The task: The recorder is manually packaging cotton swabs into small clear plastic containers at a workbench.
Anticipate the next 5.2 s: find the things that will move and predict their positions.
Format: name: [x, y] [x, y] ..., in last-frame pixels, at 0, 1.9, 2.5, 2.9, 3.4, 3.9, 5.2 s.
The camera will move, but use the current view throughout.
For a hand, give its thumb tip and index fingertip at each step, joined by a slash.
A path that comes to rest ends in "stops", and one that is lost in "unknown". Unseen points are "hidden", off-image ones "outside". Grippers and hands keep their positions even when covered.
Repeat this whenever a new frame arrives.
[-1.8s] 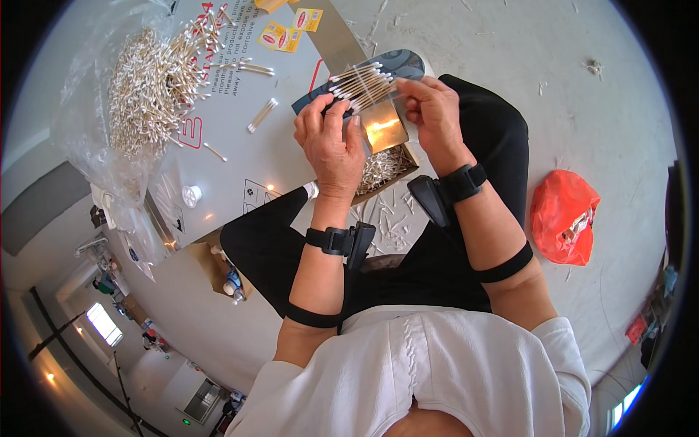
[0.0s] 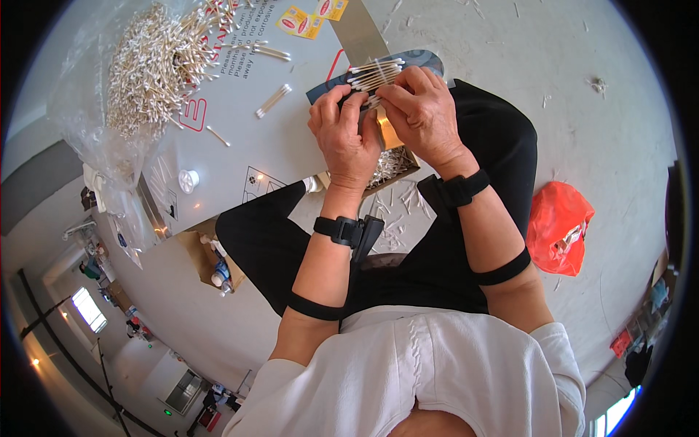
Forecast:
left hand: [372, 112]/[365, 96] [373, 107]/[361, 92] [374, 107]/[352, 79] [390, 109]/[334, 71] [396, 105]/[340, 66] [410, 114]/[347, 70] [409, 130]/[355, 84]
right hand: [389, 106]/[383, 95] [383, 105]/[378, 92] [388, 103]/[383, 89] [432, 56]/[431, 69] [406, 53]/[406, 62] [415, 62]/[408, 66] [411, 66]/[412, 78]

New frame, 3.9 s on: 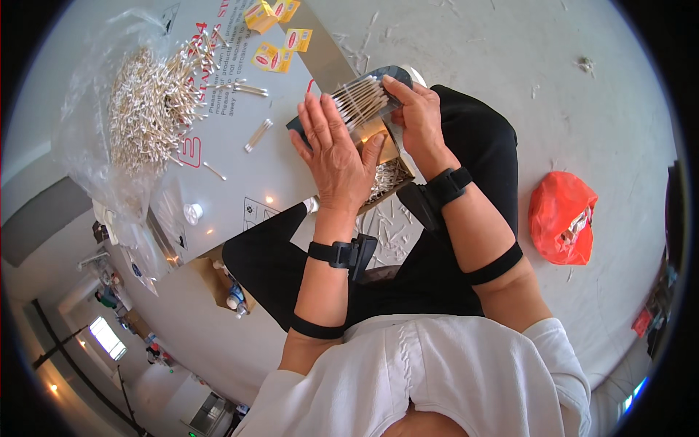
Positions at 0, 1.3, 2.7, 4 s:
left hand: [385, 131]/[320, 97] [387, 147]/[329, 110] [336, 123]/[339, 116] [392, 133]/[342, 91]
right hand: [385, 79]/[380, 83] [383, 83]/[385, 95] stops

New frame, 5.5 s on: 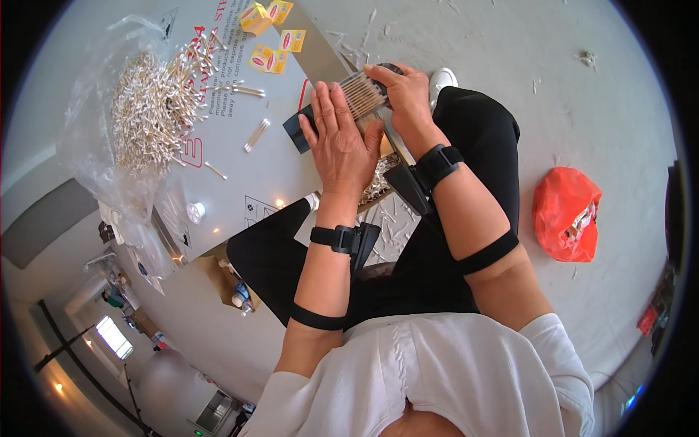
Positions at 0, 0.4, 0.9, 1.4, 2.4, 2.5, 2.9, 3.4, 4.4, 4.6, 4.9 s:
yellow paper label: [292, 40] [292, 40] [292, 40] [292, 40] [292, 40] [292, 40] [292, 40] [292, 40] [292, 40] [292, 40] [310, 36]
left hand: [382, 120]/[332, 84] [377, 125]/[319, 98] unknown
right hand: [366, 68]/[367, 71] [385, 81]/[393, 91] [379, 79]/[390, 91] [376, 66]/[382, 78] [371, 66]/[375, 78] [379, 69]/[385, 84] [378, 88]/[395, 95] [376, 75]/[378, 86] [375, 81]/[375, 82] stops

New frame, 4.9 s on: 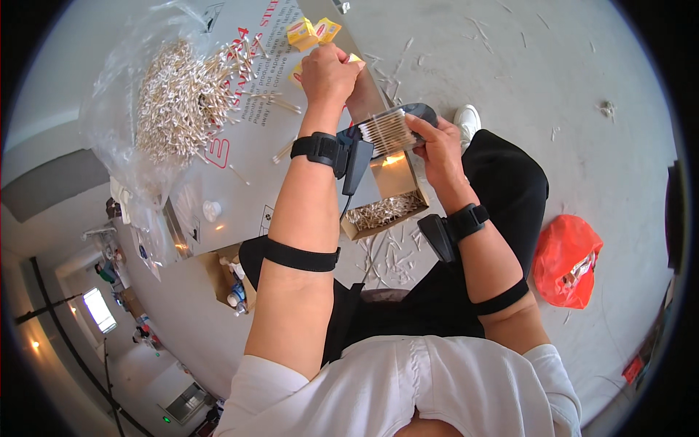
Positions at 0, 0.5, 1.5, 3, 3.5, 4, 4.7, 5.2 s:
yellow paper label: [354, 61] [350, 122] [371, 136] [383, 134] stops
bunch of cotton swabs: [283, 153] [283, 153] [283, 153] [283, 153] [283, 153] [283, 153] [300, 146] [294, 159]
left hand: [362, 64]/[342, 60] [353, 114]/[345, 101] [361, 116]/[351, 126] [366, 130]/[359, 124] [371, 130]/[362, 125] [275, 158]/[267, 149] [303, 147]/[299, 145] [293, 110]/[288, 110]
right hand: [407, 114]/[404, 116] [405, 112]/[405, 116] [404, 115]/[403, 115] [403, 114]/[403, 117] [401, 111]/[404, 116] [419, 110]/[426, 104] [318, 156]/[314, 152] [323, 160]/[313, 138]

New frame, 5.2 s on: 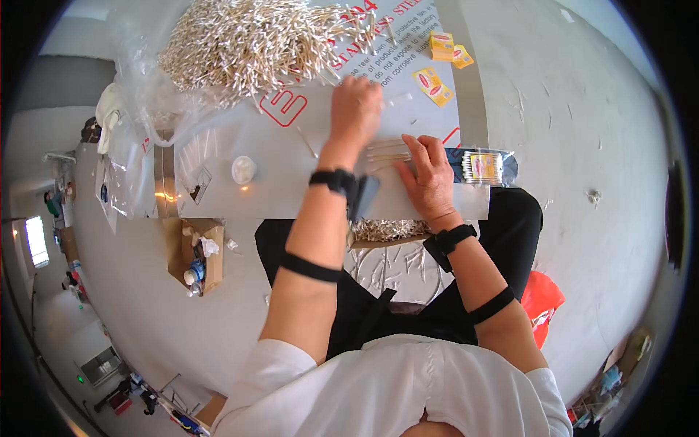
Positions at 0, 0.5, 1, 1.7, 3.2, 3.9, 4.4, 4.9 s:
bunch of cotton swabs: [388, 152] [387, 154] [386, 155] [384, 156] [386, 147] [402, 159] [394, 152] [393, 152]
left hand: [378, 102]/[375, 100] [328, 63]/[304, 71] [342, 124]/[330, 126] [319, 95]/[320, 91] [385, 106]/[389, 99] [408, 184]/[388, 141] [362, 141]/[340, 113] [359, 125]/[362, 104]
right hand: [401, 164]/[406, 140] [397, 166]/[405, 144] [396, 165]/[403, 142] [394, 166]/[402, 142] [392, 166]/[404, 151] [425, 162]/[421, 142] [433, 122]/[430, 102] [428, 109]/[419, 92]

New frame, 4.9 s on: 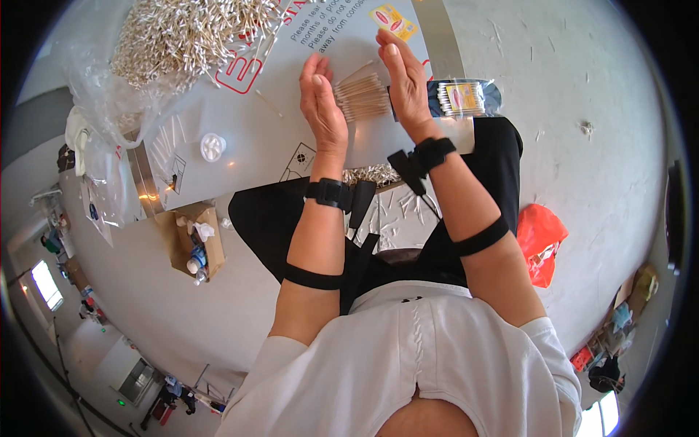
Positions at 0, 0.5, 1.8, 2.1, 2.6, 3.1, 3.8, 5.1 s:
left hand: [318, 75]/[320, 54] [355, 108]/[357, 101] [342, 72]/[336, 53] [329, 82]/[324, 61] [368, 108]/[336, 73] [345, 98]/[311, 70] [308, 97]/[297, 73] [362, 137]/[322, 105]
right hand: [390, 47]/[379, 32] [397, 50]/[378, 43] [376, 52]/[366, 41] [393, 66]/[378, 54] [399, 65]/[381, 54] [400, 63]/[386, 49] [426, 71]/[411, 61] [392, 138]/[386, 125]

